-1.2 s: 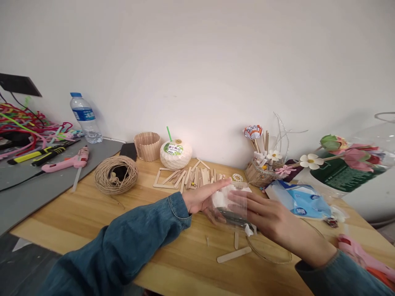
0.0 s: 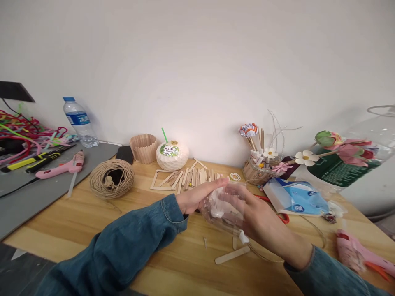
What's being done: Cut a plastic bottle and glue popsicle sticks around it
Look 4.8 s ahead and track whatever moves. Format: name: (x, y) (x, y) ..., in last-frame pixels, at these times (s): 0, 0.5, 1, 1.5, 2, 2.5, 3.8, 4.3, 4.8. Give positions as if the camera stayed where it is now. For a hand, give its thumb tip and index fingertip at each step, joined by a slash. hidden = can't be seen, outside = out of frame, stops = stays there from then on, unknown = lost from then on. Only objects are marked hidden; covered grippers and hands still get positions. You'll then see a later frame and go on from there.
clear cut plastic bottle bottom: (226, 210) (229, 213) (230, 225) (228, 215) (217, 195) (215, 185) (215, 195) (210, 195) (215, 195)
white paper tissue: (217, 204) (215, 209) (213, 221) (222, 222) (246, 199) (236, 203) outside outside hidden
left hand: (229, 179)/(233, 200) (235, 186)/(237, 201) (238, 198)/(228, 201) (236, 194)/(227, 191) (216, 173)/(223, 179) (215, 164)/(217, 174) (208, 163)/(229, 182) (199, 162)/(227, 183) (209, 168)/(227, 182)
right hand: (228, 212)/(214, 201) (218, 209)/(214, 207) (220, 221)/(215, 228) (223, 216)/(223, 222) (252, 202)/(247, 203) (227, 206)/(229, 196) outside outside unknown

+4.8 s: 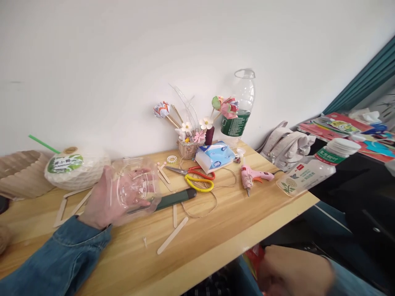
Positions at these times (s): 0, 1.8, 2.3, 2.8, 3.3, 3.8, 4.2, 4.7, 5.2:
clear cut plastic bottle bottom: (133, 189) (140, 188) (141, 188) (140, 190) (141, 191) (139, 190) (145, 202) (146, 194) (151, 200)
white paper tissue: hidden (263, 198) (273, 211) (270, 216) (263, 192) (233, 107) (147, 166) (147, 204) (153, 202)
left hand: (111, 163)/(147, 168) (118, 166)/(152, 171) (117, 164)/(152, 170) (117, 165)/(151, 170) (117, 166)/(151, 171) (114, 164)/(150, 168) (114, 165)/(142, 165) (126, 170)/(146, 175) (121, 182)/(150, 168)

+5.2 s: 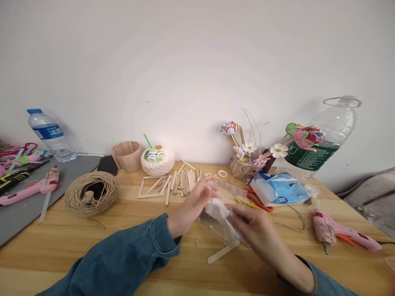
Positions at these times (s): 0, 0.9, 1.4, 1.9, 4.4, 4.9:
clear cut plastic bottle bottom: (226, 212) (243, 227) (245, 226) (239, 212) (235, 209) (233, 211)
white paper tissue: (220, 215) (230, 227) hidden hidden hidden (228, 212)
left hand: (213, 188)/(220, 181) (250, 270)/(234, 196) (252, 276)/(230, 190) (240, 253)/(228, 179) (238, 257)/(229, 193) (237, 259)/(228, 191)

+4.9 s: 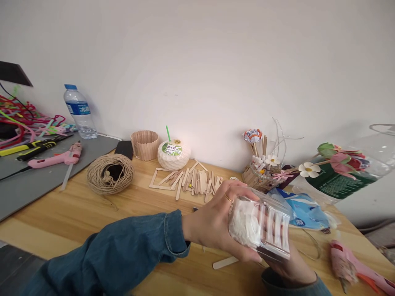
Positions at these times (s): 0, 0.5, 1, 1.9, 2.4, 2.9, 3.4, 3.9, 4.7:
clear cut plastic bottle bottom: (259, 225) (259, 227) (261, 227) (258, 219) (252, 216) (252, 215) (251, 209) (254, 215) (245, 199)
white paper tissue: (246, 224) (245, 226) (249, 219) (253, 211) (241, 210) (250, 213) (255, 212) (243, 212) (234, 202)
left hand: (258, 277)/(257, 203) (253, 271)/(250, 200) (252, 279)/(250, 202) (244, 266)/(251, 188) (263, 248)/(243, 190) (257, 246)/(237, 186) (248, 242)/(235, 174) (249, 249)/(243, 181) (241, 220)/(236, 170)
right hand: (255, 219)/(243, 207) (256, 225)/(241, 217) (268, 215)/(252, 204) (270, 210)/(264, 202) (257, 214)/(243, 200) (267, 210)/(251, 199) (259, 214)/(246, 208) (250, 222)/(239, 211) (242, 225)/(230, 205)

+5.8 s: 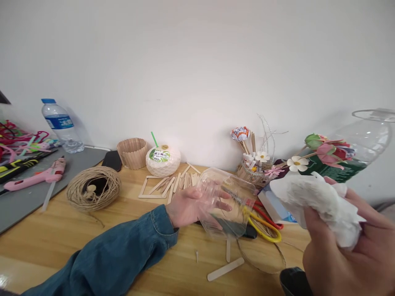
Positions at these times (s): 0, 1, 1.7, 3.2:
clear cut plastic bottle bottom: (223, 204) (202, 182) (212, 195) (246, 218)
white paper tissue: hidden (261, 189) (275, 195) (232, 224)
left hand: (201, 196)/(223, 184) (196, 177)/(205, 160) (192, 179)/(221, 177) (248, 249)/(226, 187)

